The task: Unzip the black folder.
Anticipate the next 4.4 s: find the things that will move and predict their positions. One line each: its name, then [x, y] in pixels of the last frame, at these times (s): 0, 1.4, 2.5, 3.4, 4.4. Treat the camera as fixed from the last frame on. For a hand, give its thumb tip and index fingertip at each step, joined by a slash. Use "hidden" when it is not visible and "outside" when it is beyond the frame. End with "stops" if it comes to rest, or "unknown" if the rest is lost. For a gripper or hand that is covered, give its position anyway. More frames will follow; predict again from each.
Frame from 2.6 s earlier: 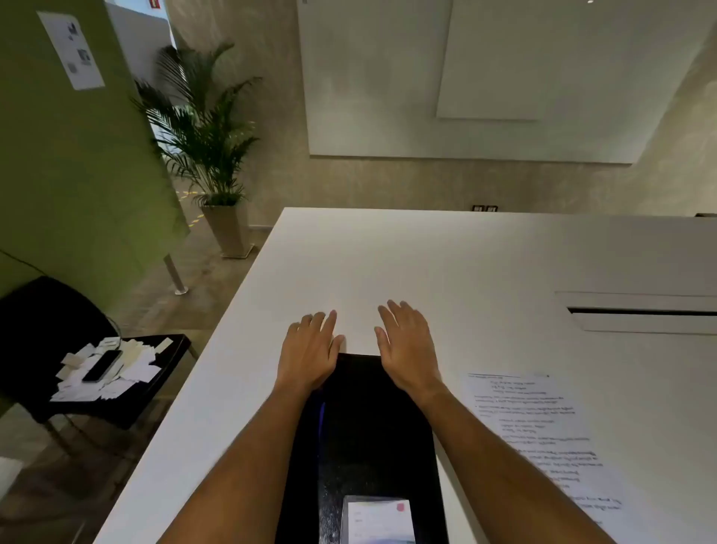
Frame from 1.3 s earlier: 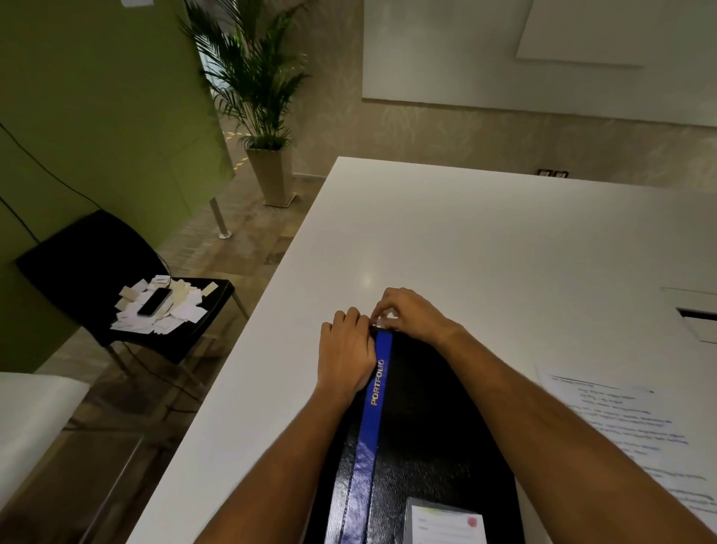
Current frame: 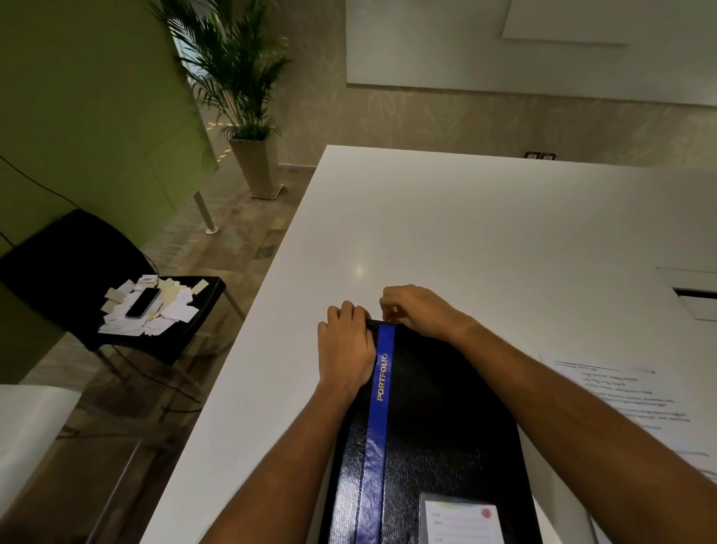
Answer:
black zippered portfolio folder: [431, 443] [423, 434] [424, 427] stops
left hand: [368, 322]/[363, 321] [361, 315]/[360, 325] [501, 378]/[490, 340] [496, 368]/[483, 335] [488, 361]/[478, 330]
right hand: [389, 318]/[392, 318] [465, 327]/[469, 331] [503, 343]/[504, 350] [524, 371]/[525, 380] [530, 401]/[535, 413]

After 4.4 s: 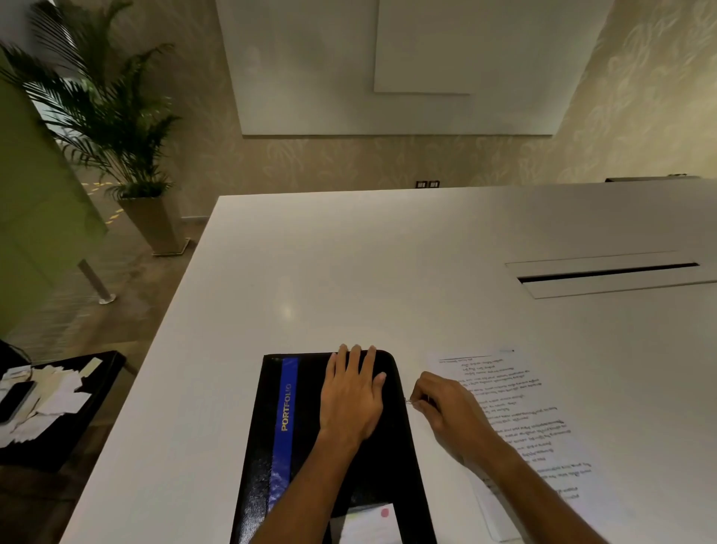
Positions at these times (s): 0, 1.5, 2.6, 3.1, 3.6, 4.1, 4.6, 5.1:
black zippered portfolio folder: [333, 449] [332, 446] [335, 448] [335, 447] [334, 454] [336, 461] [335, 464] [345, 483]
left hand: [379, 372]/[370, 346] [403, 376]/[371, 348] [410, 367]/[383, 338] [410, 365]/[384, 340] [424, 420]/[387, 367] [423, 421]/[394, 374] [419, 421]/[396, 372] outside/[424, 507]
right hand: [418, 398]/[420, 408] [413, 390]/[417, 398] [419, 407]/[417, 411] [426, 438]/[422, 444] [429, 442]/[426, 445] [437, 466]/[431, 469] outside outside

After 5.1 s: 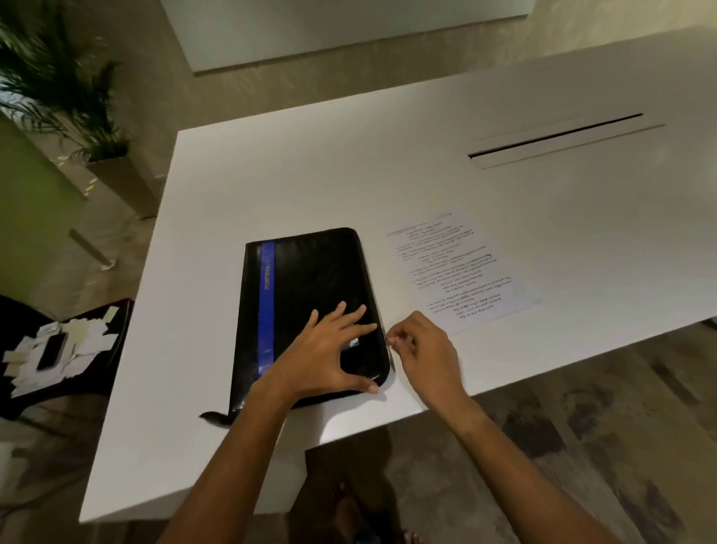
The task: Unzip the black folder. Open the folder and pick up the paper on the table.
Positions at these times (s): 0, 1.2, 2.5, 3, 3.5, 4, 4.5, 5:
black zippered portfolio folder: [309, 308] [318, 313] [273, 325] [238, 332] [260, 329] [270, 331] [251, 344] [246, 316]
left hand: [378, 386]/[374, 318] [379, 350]/[372, 318] [128, 339]/[130, 296] [11, 382]/[13, 349] [65, 417]/[55, 415] [109, 400]/[93, 399] [282, 310]/[275, 305] [389, 238]/[382, 237]
right hand: [394, 338]/[391, 338] [347, 410]/[344, 406] [250, 442]/[254, 435] [279, 392]/[280, 396] [298, 391]/[295, 399] [305, 394]/[302, 399] [375, 304]/[374, 308] [484, 247]/[503, 243]

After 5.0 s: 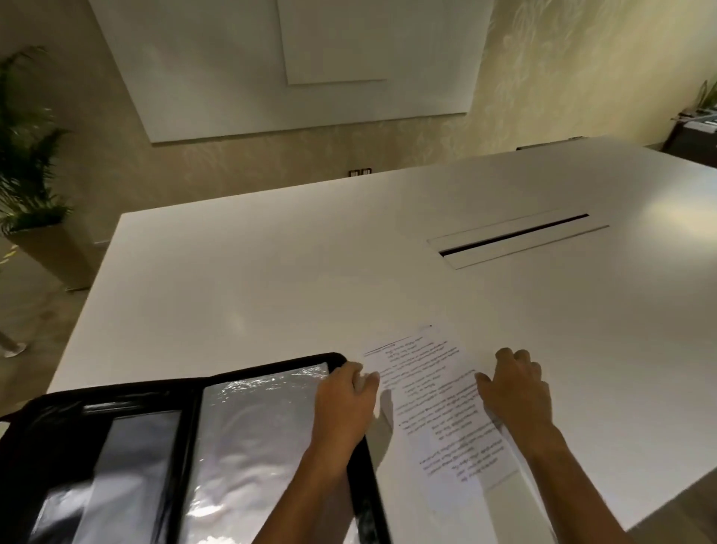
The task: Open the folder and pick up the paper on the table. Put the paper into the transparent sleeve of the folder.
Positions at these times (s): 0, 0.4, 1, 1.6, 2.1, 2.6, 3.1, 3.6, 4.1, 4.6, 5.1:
white paper with handwriting: [439, 406] [441, 398] [437, 396] [441, 396] [444, 385] [436, 329] [358, 323] [358, 274] [370, 261] [306, 233] [293, 254]
left hand: [374, 370]/[365, 365] [398, 359]/[376, 343] [391, 361]/[375, 352] [399, 369]/[384, 354] [408, 374]/[385, 356] [406, 319]/[395, 311] [308, 311]/[304, 305] [279, 386]/[279, 366] [277, 394]/[273, 394] [293, 378]/[291, 370] [296, 370]/[299, 373]
right hand: [479, 374]/[498, 367] [469, 364]/[485, 365] [459, 372]/[485, 358] [458, 374]/[483, 355] [464, 363]/[466, 347] [472, 327]/[462, 303] [393, 314]/[388, 298] [379, 287]/[385, 268] [387, 278]/[402, 255] [324, 258]/[335, 239] [309, 275]/[317, 259]

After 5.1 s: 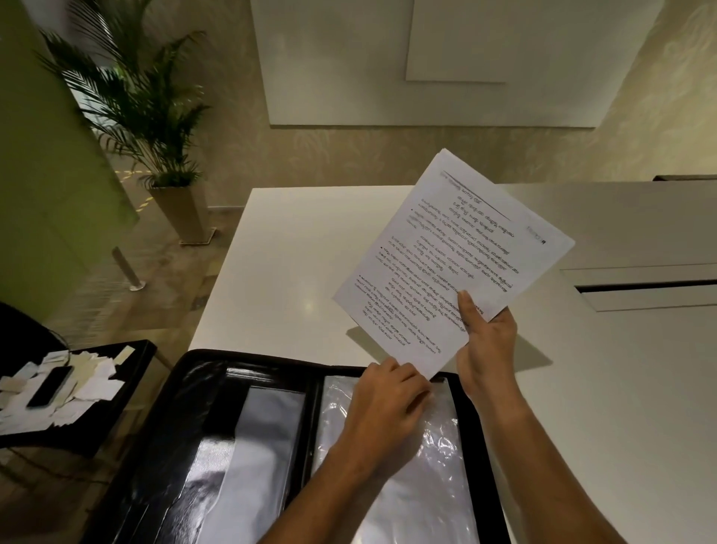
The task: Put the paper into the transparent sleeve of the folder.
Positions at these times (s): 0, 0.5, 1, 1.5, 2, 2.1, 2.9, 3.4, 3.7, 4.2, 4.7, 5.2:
white paper with handwriting: [446, 264] [453, 258] [461, 267] [457, 263] [402, 302] [401, 301] [395, 306] [394, 305] [397, 306] [391, 314] [399, 312] [398, 311]
left hand: [432, 389]/[431, 392] [427, 395]/[425, 400] [432, 398]/[430, 401] [428, 391]/[426, 391] [421, 393]/[420, 395] [412, 393]/[408, 390] [361, 394]/[369, 392] [347, 386]/[342, 379] [327, 375]/[328, 355] [336, 383]/[336, 368] [373, 398]/[373, 395] [368, 390]/[368, 384]
right hand: [462, 291]/[472, 275] [471, 290]/[481, 271] [477, 303]/[490, 285] [471, 301]/[484, 280] [432, 301]/[430, 288] [431, 300]/[428, 286] [421, 298]/[419, 283] [423, 296]/[417, 282] [425, 298]/[419, 283] [419, 304]/[413, 292] [427, 303]/[421, 289] [429, 304]/[423, 291]

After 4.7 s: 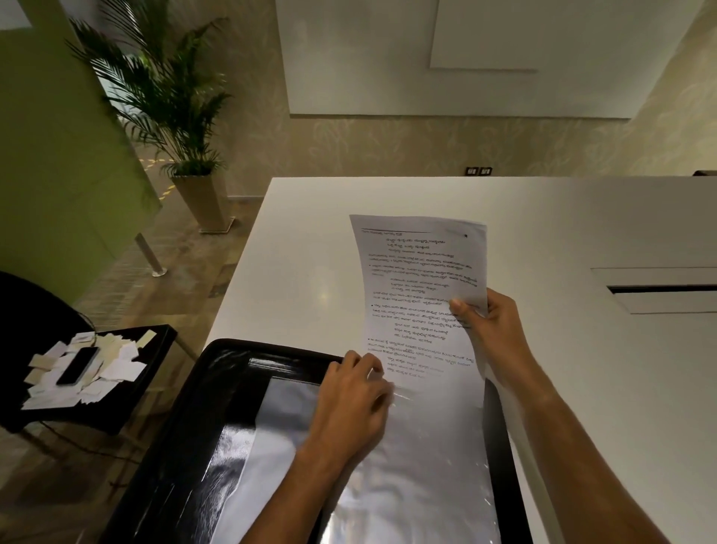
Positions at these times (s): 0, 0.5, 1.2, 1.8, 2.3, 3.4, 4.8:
white paper with handwriting: [423, 307] [422, 306] [417, 297] [421, 304] [417, 304] [422, 294] [409, 314]
left hand: [393, 394]/[392, 391] [388, 385]/[388, 380] [365, 375]/[366, 373] [369, 372]/[360, 373] [369, 377]/[364, 374] [366, 373]/[361, 372] [391, 378]/[381, 372]
right hand: [453, 299]/[447, 285] [455, 300]/[449, 286] [451, 291]/[445, 277] [452, 298]/[449, 276] [451, 291]/[443, 272] [453, 277]/[452, 258] [438, 300]/[434, 285]

